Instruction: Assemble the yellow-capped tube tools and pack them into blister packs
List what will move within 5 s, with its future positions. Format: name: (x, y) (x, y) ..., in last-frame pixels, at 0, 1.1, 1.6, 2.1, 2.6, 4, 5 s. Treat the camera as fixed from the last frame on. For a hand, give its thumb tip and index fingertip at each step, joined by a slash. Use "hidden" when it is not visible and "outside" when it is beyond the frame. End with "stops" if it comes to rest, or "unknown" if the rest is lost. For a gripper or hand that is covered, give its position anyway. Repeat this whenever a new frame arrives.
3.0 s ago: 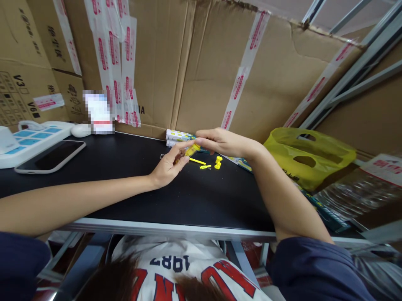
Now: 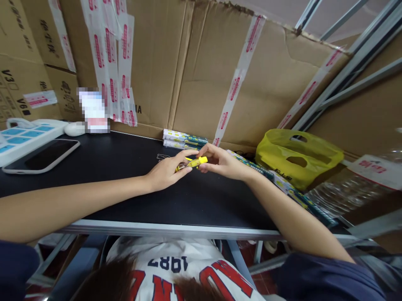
clear tube spring scale with yellow caps: (187, 165) (185, 171) (154, 142) (160, 157) (158, 156) (163, 178) (166, 178)
metal wire loop handle: hidden hidden (167, 163) (167, 163) hidden (188, 163) (198, 156)
left hand: (191, 169)/(198, 152) (187, 176)/(194, 164) (159, 130)/(161, 126) (169, 143)/(168, 140) (167, 137)/(169, 140) (184, 162)/(181, 167) (188, 158)/(183, 165)
right hand: (201, 168)/(201, 160) (197, 176)/(196, 167) (198, 171)/(194, 161) (191, 176)/(185, 173) (166, 163)/(166, 164) (189, 161)/(190, 164) (189, 158)/(199, 149)

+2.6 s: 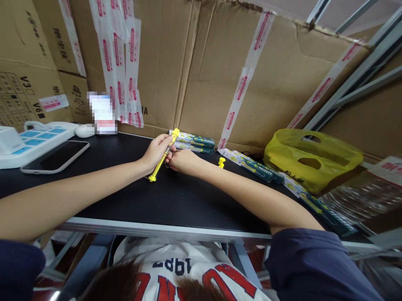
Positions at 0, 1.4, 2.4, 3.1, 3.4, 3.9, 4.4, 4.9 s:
clear tube spring scale with yellow caps: (164, 156) (169, 178) (172, 179) (173, 179) (172, 177) (174, 176) (175, 177) (171, 171)
metal wire loop handle: hidden (194, 164) (204, 157) (204, 149) (206, 149) (208, 149) (207, 147) (202, 151)
left hand: (173, 138)/(174, 140) (190, 163)/(187, 168) (194, 158)/(189, 166) (194, 155)/(192, 166) (192, 156)/(190, 168) (196, 159)/(194, 163) (198, 155)/(196, 167) (193, 154)/(190, 160)
right hand: (171, 164)/(171, 165) (195, 161)/(195, 164) (195, 159)/(205, 150) (192, 158)/(201, 161) (195, 158)/(202, 161) (197, 160)/(203, 160) (198, 161)/(205, 158) (204, 147)/(205, 150)

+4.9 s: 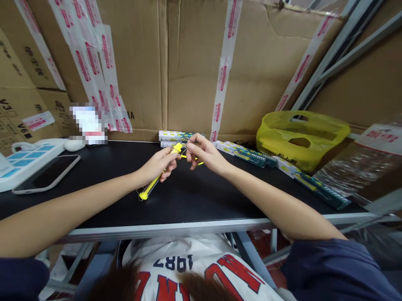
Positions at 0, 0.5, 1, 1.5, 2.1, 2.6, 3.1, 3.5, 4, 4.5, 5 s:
clear tube spring scale with yellow caps: (161, 172) (167, 164) (168, 165) (167, 167) (169, 168) (169, 174) (169, 176) (161, 174) (161, 181) stops
metal wire loop handle: (185, 148) (186, 163) (189, 166) (190, 169) (185, 177) (184, 186) (186, 184) (178, 146) (179, 151) (177, 157) (177, 157)
left hand: (180, 152)/(179, 158) (178, 166)/(179, 161) (178, 166)/(174, 164) (178, 170)/(173, 165) (177, 173)/(170, 169) (175, 180)/(170, 177) (178, 182)/(171, 180) (180, 156)/(175, 168) (180, 159)/(176, 176) (180, 162)/(174, 178) (180, 166)/(173, 179)
right hand: (187, 144)/(190, 147) (184, 162)/(181, 156) (186, 164)/(186, 160) (185, 167)/(184, 162) (180, 173)/(180, 168) (179, 184)/(185, 175) (177, 181)/(184, 177) (188, 155)/(190, 162) (181, 160)/(184, 159) (183, 157)/(182, 160) (183, 169)/(185, 167)

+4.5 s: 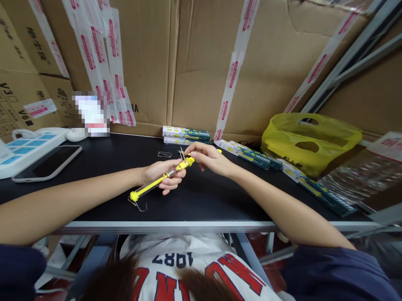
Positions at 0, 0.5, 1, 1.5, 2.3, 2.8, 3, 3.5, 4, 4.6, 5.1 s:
clear tube spring scale with yellow caps: (165, 177) (164, 178) (165, 179) (165, 176) (170, 157) (178, 157) (192, 150) (197, 145) (203, 138) (206, 138) (205, 143)
metal wire loop handle: (182, 154) (182, 153) (185, 159) (187, 160) (177, 161) (185, 159) (202, 142) (207, 138) hidden hidden hidden
left hand: (184, 159)/(178, 175) (185, 163)/(177, 176) (185, 166)/(178, 181) (187, 169)/(180, 179) (177, 160)/(181, 152) (181, 166)/(182, 153) (186, 162)/(185, 160) (188, 166)/(187, 160) (182, 151)/(181, 150) (186, 164)/(183, 162) (192, 179)/(186, 184)
right hand: (189, 154)/(186, 157) (188, 166)/(190, 164) (187, 173)/(189, 169) (186, 174)/(189, 171) (191, 153)/(189, 150) (187, 153)/(188, 152) (204, 134)/(202, 132) (206, 130)/(199, 132) (208, 128)/(202, 129) (210, 134)/(209, 125) (213, 126)/(206, 126)

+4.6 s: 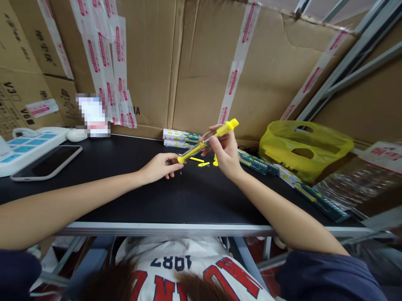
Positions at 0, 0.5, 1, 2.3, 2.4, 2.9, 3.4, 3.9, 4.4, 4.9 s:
clear tube spring scale with yellow caps: (206, 142) (205, 147) (211, 145) (190, 150) (188, 153) (184, 158) (180, 165) (176, 162) (176, 162) (165, 146)
long white and green carton: (247, 161) (247, 161) (247, 161) (247, 161) (247, 161) (247, 161) (247, 161) (239, 158) (239, 157) (215, 154)
left hand: (186, 167)/(183, 165) (191, 182)/(185, 186) (192, 189)/(182, 197) (175, 167)/(181, 153) (181, 169)/(184, 154) (179, 166)/(181, 152) (180, 171)/(187, 156) (175, 167)/(185, 157) (175, 167)/(183, 159) (175, 152)/(169, 152)
right hand: (211, 138)/(209, 129) (214, 131)/(206, 130) (224, 121)/(216, 125) (198, 142)/(202, 143) (194, 146)/(197, 147) (198, 142)/(195, 149) (193, 146)/(186, 153) (230, 154)/(233, 149) (227, 155)/(233, 149) (205, 156)/(205, 147)

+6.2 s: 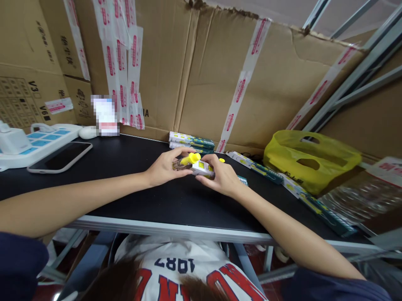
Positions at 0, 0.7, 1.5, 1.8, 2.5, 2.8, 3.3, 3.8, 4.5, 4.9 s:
clear tube spring scale with yellow caps: (183, 161) (174, 168) (175, 176) (175, 176) (196, 159) (198, 158) (192, 169) (190, 174) stops
long white and green carton: (218, 173) (229, 173) (226, 180) (225, 182) (237, 175) (238, 175) (229, 179) (226, 183) stops
left hand: (194, 173)/(195, 154) (184, 172)/(183, 169) (183, 182)/(185, 172) (184, 185)/(191, 168) (179, 157)/(179, 148) (175, 149)/(171, 147) (185, 167)/(183, 166) (187, 175)/(185, 175) (191, 179)/(189, 176) (192, 177)/(184, 181)
right hand: (195, 177)/(199, 161) (199, 174)/(201, 162) (192, 183)/(189, 171) (191, 186)/(188, 177) (205, 169)/(203, 159) (207, 168)/(205, 158) (198, 179)/(197, 166) (194, 184)/(193, 173) (193, 183)/(193, 171) (194, 182)/(195, 170)

